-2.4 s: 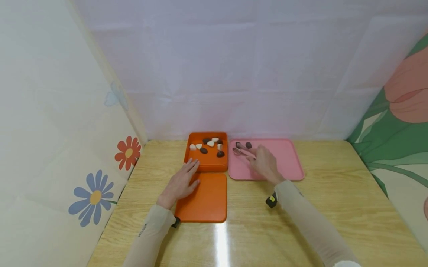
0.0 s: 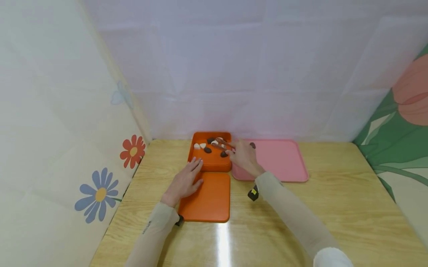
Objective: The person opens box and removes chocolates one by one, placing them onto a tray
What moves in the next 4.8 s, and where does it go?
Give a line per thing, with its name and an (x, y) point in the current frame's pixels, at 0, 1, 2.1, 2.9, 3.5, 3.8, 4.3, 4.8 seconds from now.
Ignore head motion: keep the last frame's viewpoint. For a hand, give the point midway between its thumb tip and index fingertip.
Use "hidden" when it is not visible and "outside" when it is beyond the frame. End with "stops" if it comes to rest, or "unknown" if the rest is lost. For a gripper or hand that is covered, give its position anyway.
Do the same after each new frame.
pink tongs: (225, 146) (221, 149) (217, 149) (214, 152) (214, 152) (214, 151) (217, 149) (227, 145)
dark oval chocolate: (207, 150) (207, 150) (207, 150) (207, 150) (208, 151) (208, 151) (210, 146) (218, 142)
right hand: (219, 148) (215, 150) (211, 151) (209, 154) (210, 158) (210, 158) (213, 150) (221, 148)

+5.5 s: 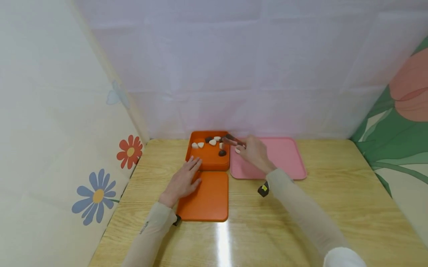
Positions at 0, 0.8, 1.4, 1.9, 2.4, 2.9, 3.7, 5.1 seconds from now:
pink tongs: (235, 141) (244, 145) (252, 149) (254, 151) (257, 152) (258, 152) (259, 154) (256, 147)
dark oval chocolate: (226, 138) (237, 140) (244, 143) (246, 147) (248, 149) stops
right hand: (230, 147) (239, 147) (245, 150) (249, 153) (251, 155) (253, 156) (254, 157) (249, 149)

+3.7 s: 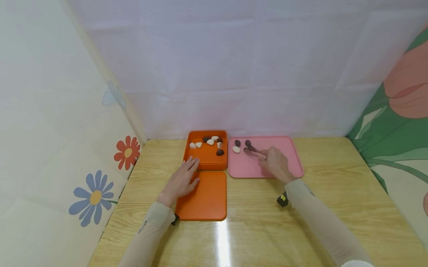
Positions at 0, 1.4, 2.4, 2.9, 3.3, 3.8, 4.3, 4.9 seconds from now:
pink tongs: (257, 153) (253, 146) (234, 139) (227, 139) (225, 143) (222, 145) (222, 147) (220, 150)
right hand: (252, 156) (247, 149) (229, 142) (223, 144) (222, 147) (222, 147) (221, 148) (217, 148)

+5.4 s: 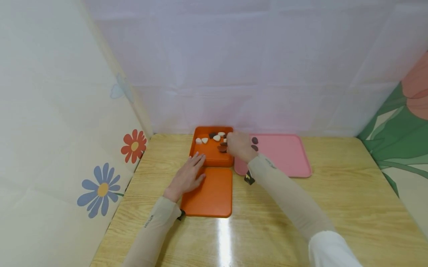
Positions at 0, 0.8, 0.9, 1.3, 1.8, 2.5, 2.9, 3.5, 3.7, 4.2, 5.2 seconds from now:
pink tongs: (226, 146) (226, 147) (227, 146) (232, 143) (238, 141) (247, 138) (253, 136) (262, 135) (264, 135) (267, 137) (274, 142)
dark rounded chocolate: (223, 148) (223, 149) (223, 148) (225, 142) (230, 139) (238, 136) (243, 133) (253, 131) (254, 131) (259, 132) (265, 138)
right hand: (223, 148) (225, 150) (226, 150) (227, 145) (234, 146) (240, 143) (247, 139) (257, 138) (259, 138) (262, 138) (268, 144)

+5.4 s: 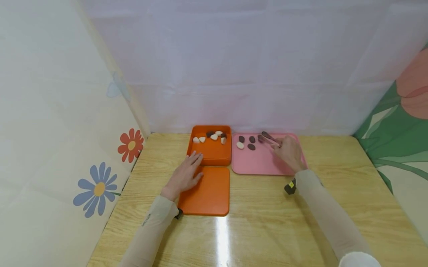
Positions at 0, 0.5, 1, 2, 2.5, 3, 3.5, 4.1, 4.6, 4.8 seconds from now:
pink tongs: (271, 140) (268, 138) (256, 134) (238, 131) (231, 133) (226, 133) (223, 135) (222, 136) stops
right hand: (266, 144) (261, 141) (251, 138) (231, 136) (224, 136) (220, 136) (218, 139) stops

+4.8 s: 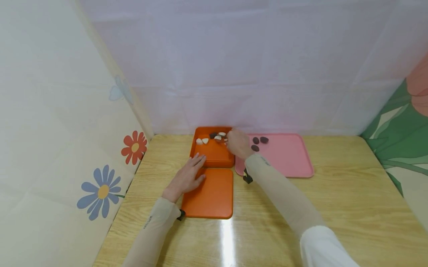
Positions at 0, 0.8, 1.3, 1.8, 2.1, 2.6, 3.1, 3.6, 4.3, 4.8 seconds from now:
pink tongs: (223, 139) (224, 137) (229, 137) (234, 136) (236, 137) (245, 138) (255, 138) (265, 140) (271, 144) (274, 147)
white heart-shaped chocolate: (218, 137) (217, 135) (220, 134) (223, 134) (226, 134) (234, 134) (243, 133) (253, 134) (260, 138) (263, 142)
right hand: (221, 143) (220, 144) (224, 140) (228, 139) (230, 141) (239, 140) (248, 140) (258, 142) (266, 148) (267, 151)

